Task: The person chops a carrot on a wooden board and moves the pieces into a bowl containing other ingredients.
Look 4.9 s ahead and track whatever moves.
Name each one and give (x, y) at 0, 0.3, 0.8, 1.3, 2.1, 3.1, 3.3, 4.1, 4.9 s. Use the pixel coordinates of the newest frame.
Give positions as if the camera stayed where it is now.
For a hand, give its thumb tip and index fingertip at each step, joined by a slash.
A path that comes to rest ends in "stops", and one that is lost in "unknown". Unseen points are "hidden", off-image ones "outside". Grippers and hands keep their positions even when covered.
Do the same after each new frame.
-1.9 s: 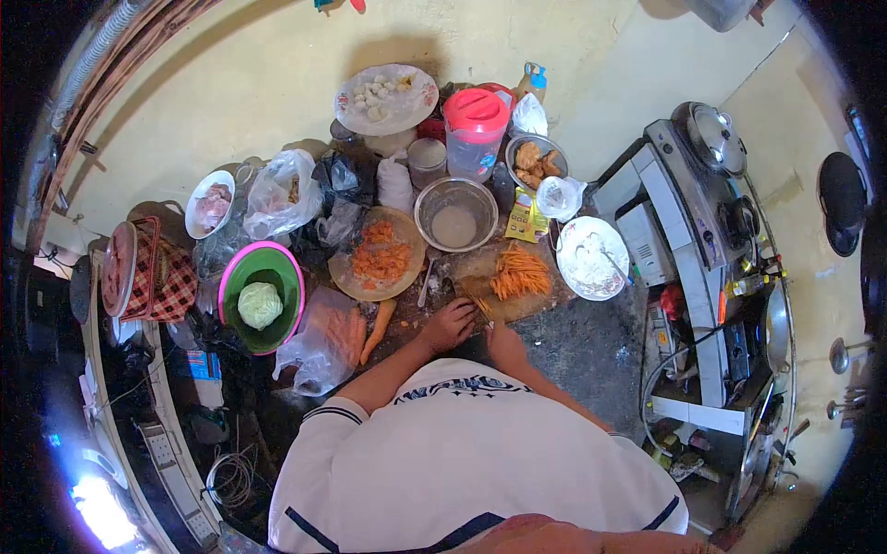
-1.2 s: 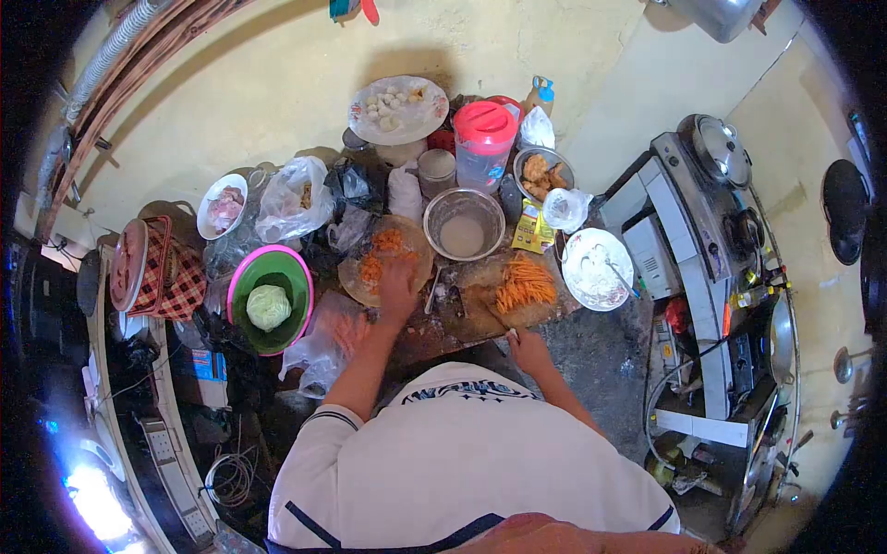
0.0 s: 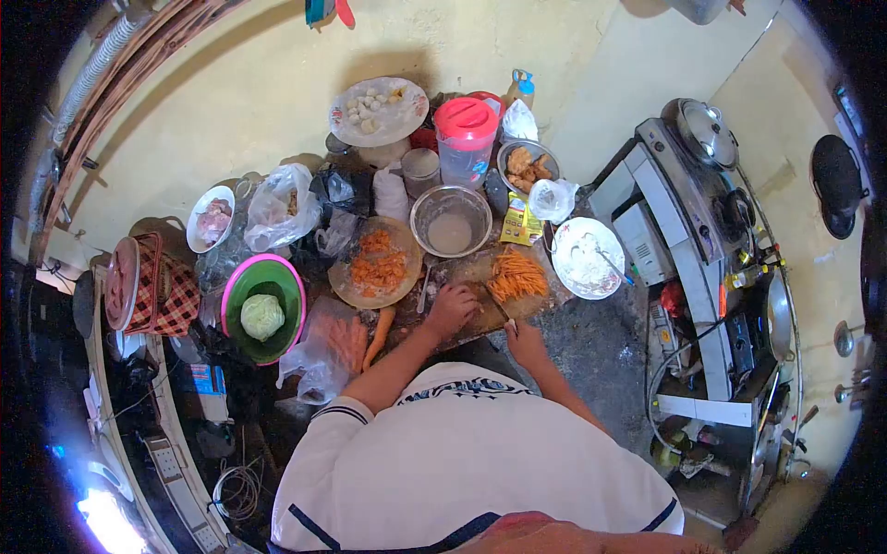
left hand: (471, 313)/(476, 305) (472, 321)/(477, 311) (477, 316)/(477, 310) (475, 314)/(476, 309) (476, 316)/(474, 309) (450, 291)/(450, 282) (390, 275)/(387, 265) (462, 305)/(467, 296) (472, 310)/(474, 305)
right hand: (509, 324)/(516, 329) (501, 331)/(508, 333) (494, 332)/(503, 334) (493, 333)/(503, 333) (490, 327)/(498, 329) (501, 325)/(509, 322) (506, 325)/(514, 325) (505, 327)/(513, 329) (494, 327)/(504, 329)

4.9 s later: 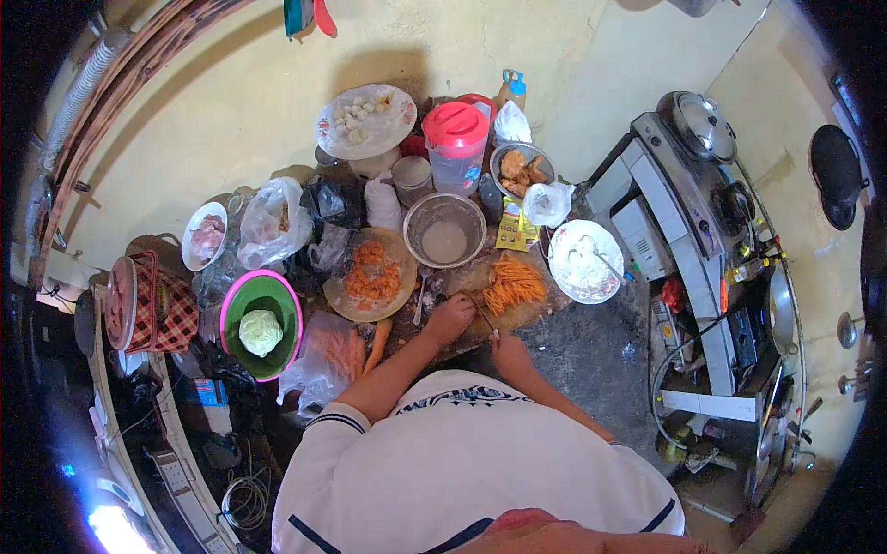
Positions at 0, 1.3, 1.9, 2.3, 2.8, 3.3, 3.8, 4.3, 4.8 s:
left hand: (469, 320)/(470, 315) (470, 320)/(469, 315) (466, 321)/(470, 313) (468, 320)/(470, 313) (467, 319)/(469, 313) (468, 320)/(469, 311) (469, 319)/(469, 311) (401, 292)/(401, 280) (391, 285)/(385, 278)

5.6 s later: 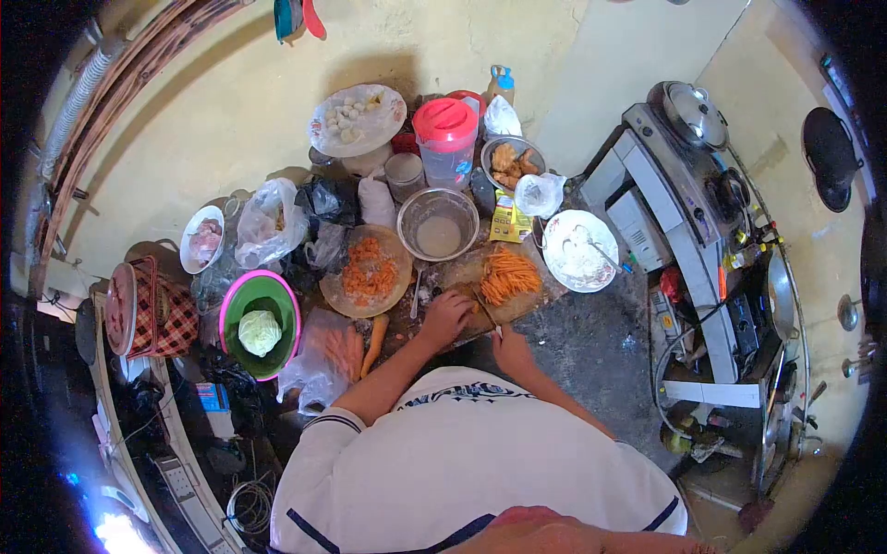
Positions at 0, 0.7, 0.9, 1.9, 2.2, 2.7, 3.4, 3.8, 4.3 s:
left hand: (471, 314)/(470, 306) (474, 317)/(473, 309) (471, 317)/(471, 310) (468, 320)/(468, 313) (468, 320)/(468, 312) (473, 317)/(479, 297) (367, 272)/(361, 257) (375, 257)/(370, 246) (416, 287)/(416, 279)

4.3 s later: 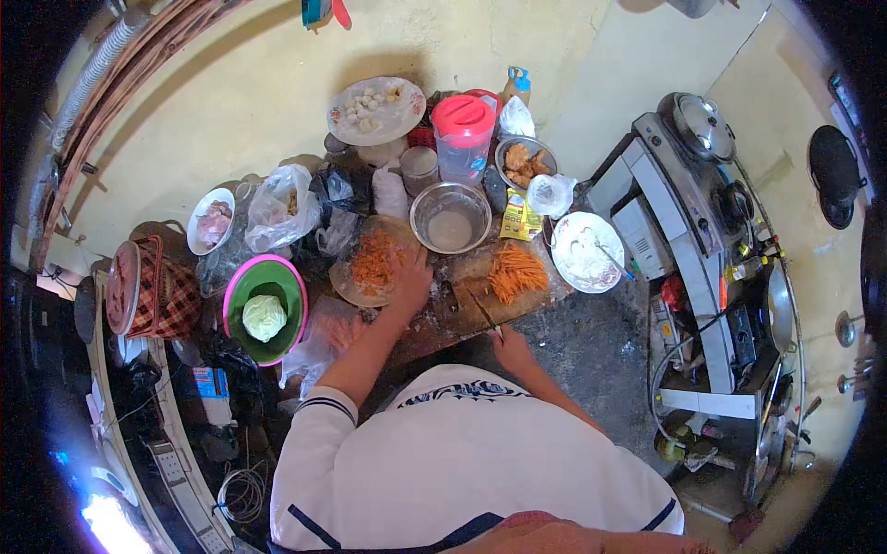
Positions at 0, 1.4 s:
kitchen knife: (485, 313) (523, 302)
left hand: (426, 278)/(426, 270) (480, 312)/(475, 277)
right hand: (492, 334)/(500, 334) (539, 330)/(543, 320)

